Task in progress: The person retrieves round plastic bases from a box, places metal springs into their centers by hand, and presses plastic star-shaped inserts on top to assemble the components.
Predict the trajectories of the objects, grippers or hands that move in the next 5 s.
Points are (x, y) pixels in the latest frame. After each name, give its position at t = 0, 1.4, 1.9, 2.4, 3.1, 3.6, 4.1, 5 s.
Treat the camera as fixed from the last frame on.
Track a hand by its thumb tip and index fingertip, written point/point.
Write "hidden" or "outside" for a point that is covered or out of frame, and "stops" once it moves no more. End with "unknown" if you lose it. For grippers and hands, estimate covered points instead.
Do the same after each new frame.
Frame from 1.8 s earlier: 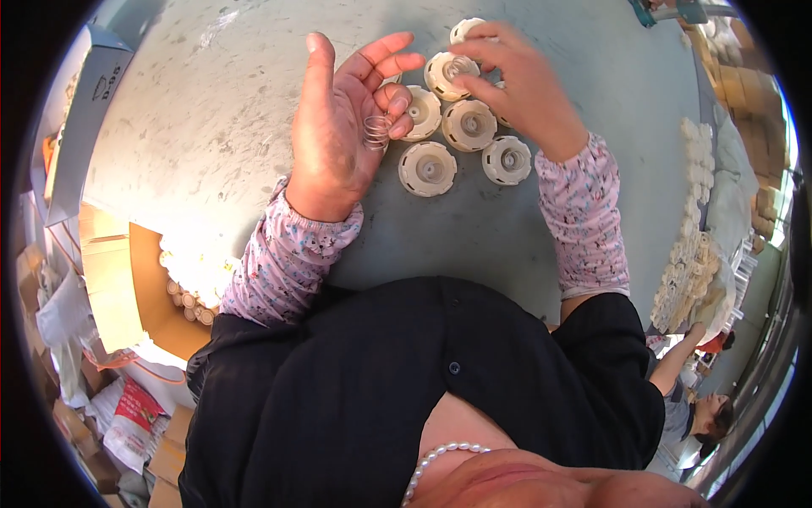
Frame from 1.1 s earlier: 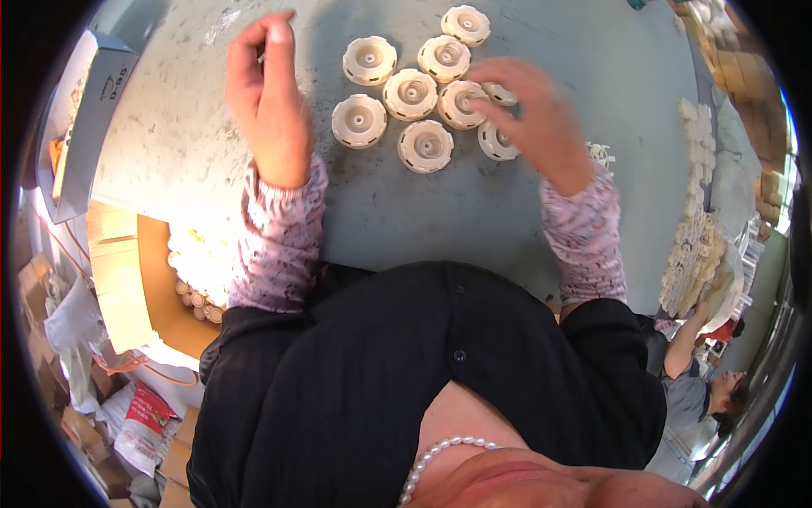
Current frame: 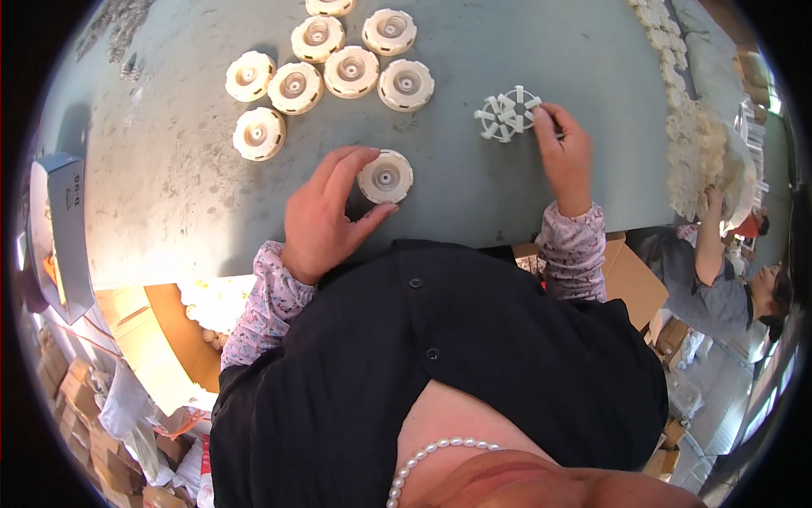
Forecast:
round cream plastic base: (384, 177) (385, 183) (385, 178) (256, 179) stops
round cream plastic base: (405, 85) (405, 85) (405, 85) (405, 85) (407, 155) (404, 157) (408, 179) (409, 173)
white star-shaped plastic insert: (519, 108) (384, 188) (387, 176) (254, 178) stops
white star-shaped plastic insert: (496, 119) (496, 119) (496, 119) (449, 102) (477, 123) (390, 159) (392, 188) (456, 142)
left hand: (385, 207)/(375, 152) (396, 210)/(383, 133) (398, 211)/(381, 142) (332, 196)/(296, 135) (414, 193)/(396, 121) (400, 172)/(392, 121) (410, 209)/(402, 140) (404, 206)/(402, 132)
right hand: (537, 110)/(534, 99) (410, 231)/(379, 170) (473, 130)/(494, 68) (459, 114)/(449, 58) (493, 153)/(486, 98) (424, 191)/(399, 138) (422, 200)/(403, 150) (466, 156)/(462, 106)

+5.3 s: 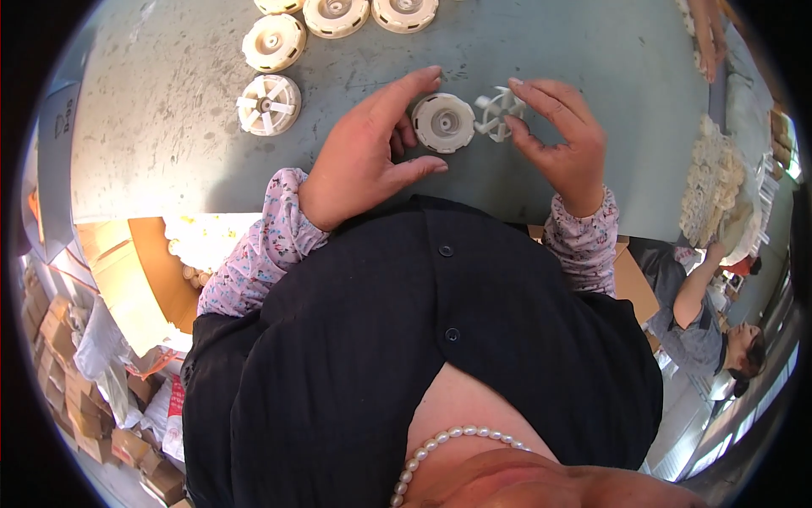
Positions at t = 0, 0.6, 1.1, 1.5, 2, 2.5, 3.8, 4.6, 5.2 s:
round cream plastic base: (443, 123) (444, 119) (443, 121) (403, 126) (117, 114) hidden hidden hidden (89, 101)
white star-shaped plastic insert: (499, 113) (514, 107) (443, 120) (404, 126) (117, 111) hidden hidden hidden (88, 100)
bunch of white star-shaped inserts: hidden hidden hidden hidden hidden hidden hidden (599, 315) (638, 59)
left hand: (429, 164)/(437, 74) (438, 158)/(437, 79) (429, 137)/(444, 82) (406, 160)/(412, 90) (155, 105)/(108, 100) (443, 165)/(469, 141) (426, 155)/(456, 134) (450, 170)/(473, 149) (355, 55)/outside
right hand: (508, 126)/(512, 79) (519, 137)/(522, 84) (469, 153)/(451, 105) (448, 173)/(447, 107) (587, 198)/(597, 180) (479, 285)/(482, 283) (491, 247)/(505, 263) (592, 325)/(613, 317) (630, 87)/(671, 58)

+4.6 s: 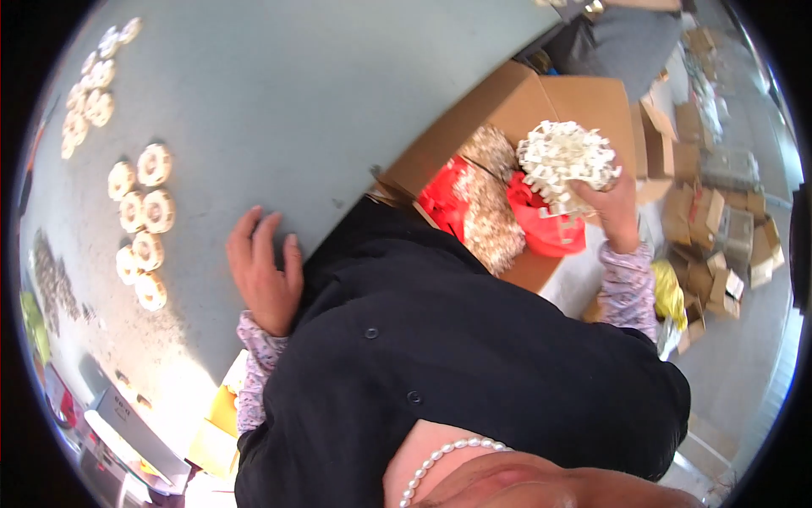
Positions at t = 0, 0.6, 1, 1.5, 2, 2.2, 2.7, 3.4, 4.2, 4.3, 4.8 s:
round cream plastic base: (150, 291) (150, 291) (150, 291) (175, 282) (193, 274) (192, 292) (175, 306) (175, 306) (175, 306) (175, 306) (185, 275)
round cream plastic base: (147, 250) (147, 250) (147, 250) (147, 250) (147, 250) (147, 250) (150, 259) (145, 291) (142, 338) stops
bunch of white star-shaped inserts: (566, 163) (273, 9) (255, 33) stops
white star-shaped plastic insert: hidden hidden hidden (226, 120) (216, 131) (216, 211) (229, 194) (145, 273) (139, 339) stops
bunch of metal springs: hidden hidden hidden hidden hidden hidden hidden hidden (77, 338) (77, 338) (94, 330)
left hand: (282, 240)/(271, 217) (181, 254)/(136, 256) (191, 284)/(132, 296) (203, 289)/(165, 288) (235, 268)/(185, 250) (233, 283)/(185, 267) (178, 253)/(142, 249) (182, 273)/(160, 264) (143, 320)/(132, 317) (103, 315)/(96, 325) (97, 332)/(99, 313)
right hand: (569, 179)/(585, 147) (292, 28)/outside (315, 28)/outside (332, 110)/(320, 82) (221, 142)/(192, 136) (226, 211)/(193, 201) (265, 193)/(225, 176) (193, 249)/(156, 237) (192, 247)/(162, 241) (194, 245)/(166, 241) (235, 268)/(193, 262)

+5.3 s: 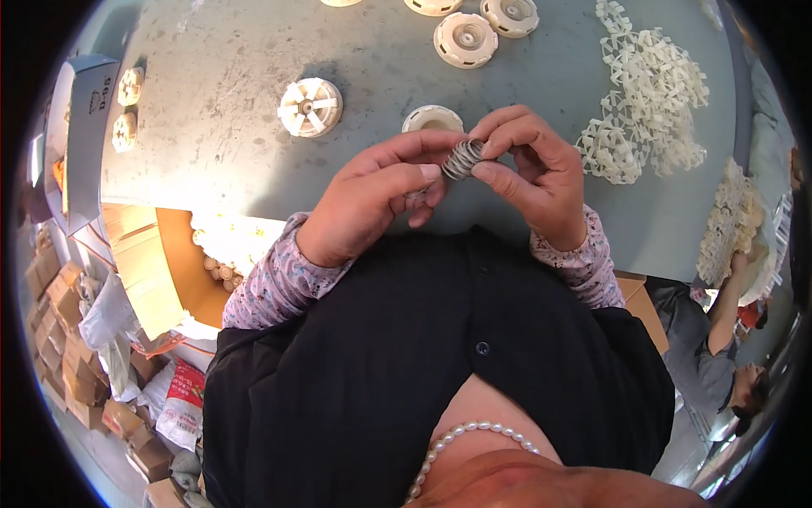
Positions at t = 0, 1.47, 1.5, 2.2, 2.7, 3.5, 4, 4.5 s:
bunch of metal springs: (463, 159) (303, 128) (290, 129) (332, 162) (341, 107) (272, 82) (330, 56) (320, 77)
metal coil spring: hidden (348, 74) (351, 72) (406, 137) outside (330, 80) outside outside
left hand: (436, 169)/(462, 138) (318, 139)/(318, 120) (309, 140)/(308, 120) (403, 164)/(392, 120) (359, 82)/(386, 73) (298, 48)/(346, 58) (350, 57)/(385, 53) (358, 70)/(391, 53)
right hand: (477, 175)/(483, 156) (338, 81)/(335, 69) (346, 81)/(343, 68) (429, 161)/(424, 126) (393, 10)/outside (369, 72)/(343, 64) outside outside

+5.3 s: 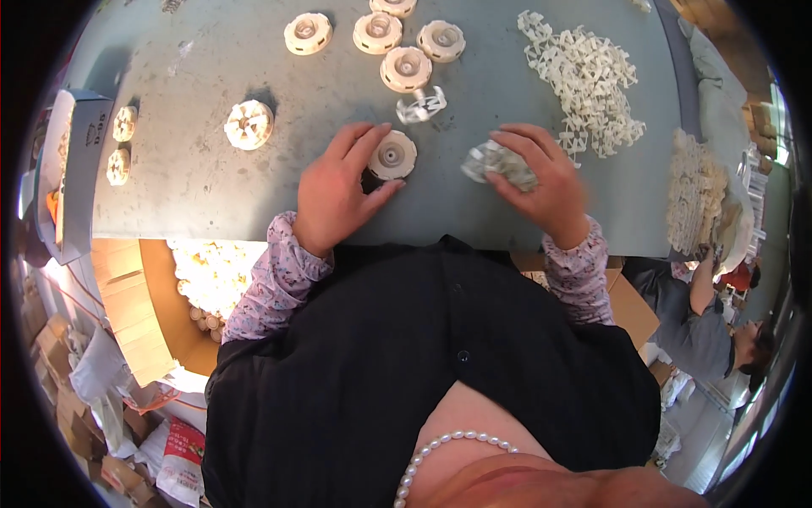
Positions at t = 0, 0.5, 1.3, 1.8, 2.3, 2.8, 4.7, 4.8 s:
round cream plastic base: (391, 155) (389, 166) (385, 174) (391, 164) (338, 162) (262, 137) stops
white star-shaped plastic insert: hidden (451, 136) (475, 150) (391, 164) (339, 160) (260, 136) stops
white star-shaped plastic insert: (421, 105) (421, 105) (421, 105) (421, 105) (404, 117) (448, 182) (304, 86) (304, 86)
left hand: (394, 184)/(388, 128) (389, 194)/(385, 137) (386, 204)/(379, 144) (385, 184)/(376, 143) (346, 191)/(328, 136) (408, 129)/(380, 71) (451, 89)/(437, 32) (459, 81)/(445, 25)
right hand: (498, 173)/(498, 137) (458, 145)/(451, 117) (484, 177)/(470, 130) (408, 190)/(388, 147) (424, 169)/(406, 133) (449, 170)/(449, 164) (519, 125)/(515, 100) (517, 124)/(511, 99)

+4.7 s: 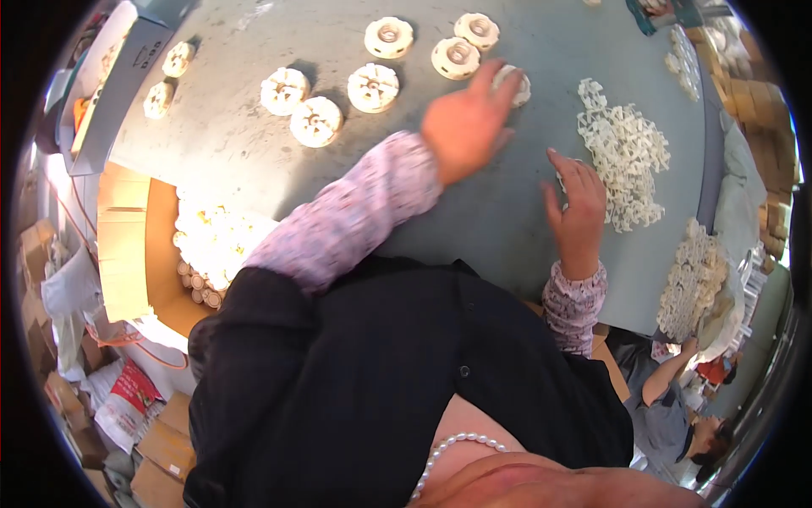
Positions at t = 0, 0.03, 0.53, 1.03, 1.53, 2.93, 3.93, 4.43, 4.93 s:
round cream plastic base: (513, 86) (514, 84) (472, 159) (452, 174) (449, 176) (439, 178) (366, 133) stops
round cream plastic base: (455, 57) (455, 57) (455, 57) (455, 57) (455, 57) (455, 57) (475, 166) stops
white star-shaped plastic insert: hidden hidden (546, 160) (517, 178) (552, 169) (439, 177) (365, 132) stops
white star-shaped plastic insert: hidden hidden hidden (526, 154) (526, 154) (526, 154) (528, 175) (513, 167) (479, 166)
white star-shaped plastic insert: hidden hidden (541, 147) (437, 100) stops
left hand: (504, 131)/(508, 75) (513, 126)/(516, 70) (469, 186)/(485, 132) (446, 208)/(466, 148) (434, 204)/(445, 149) (436, 205)/(443, 154) (466, 194)/(479, 138) (466, 181)/(474, 150) (468, 174)/(471, 139)
right hand: (554, 182)/(558, 158) (553, 180)/(555, 156) (552, 179)/(549, 164) (529, 194)/(518, 159) (551, 193)/(561, 154) (489, 219)/(476, 166) (526, 199)/(538, 158) (509, 195)/(519, 147) (477, 189)/(488, 149)

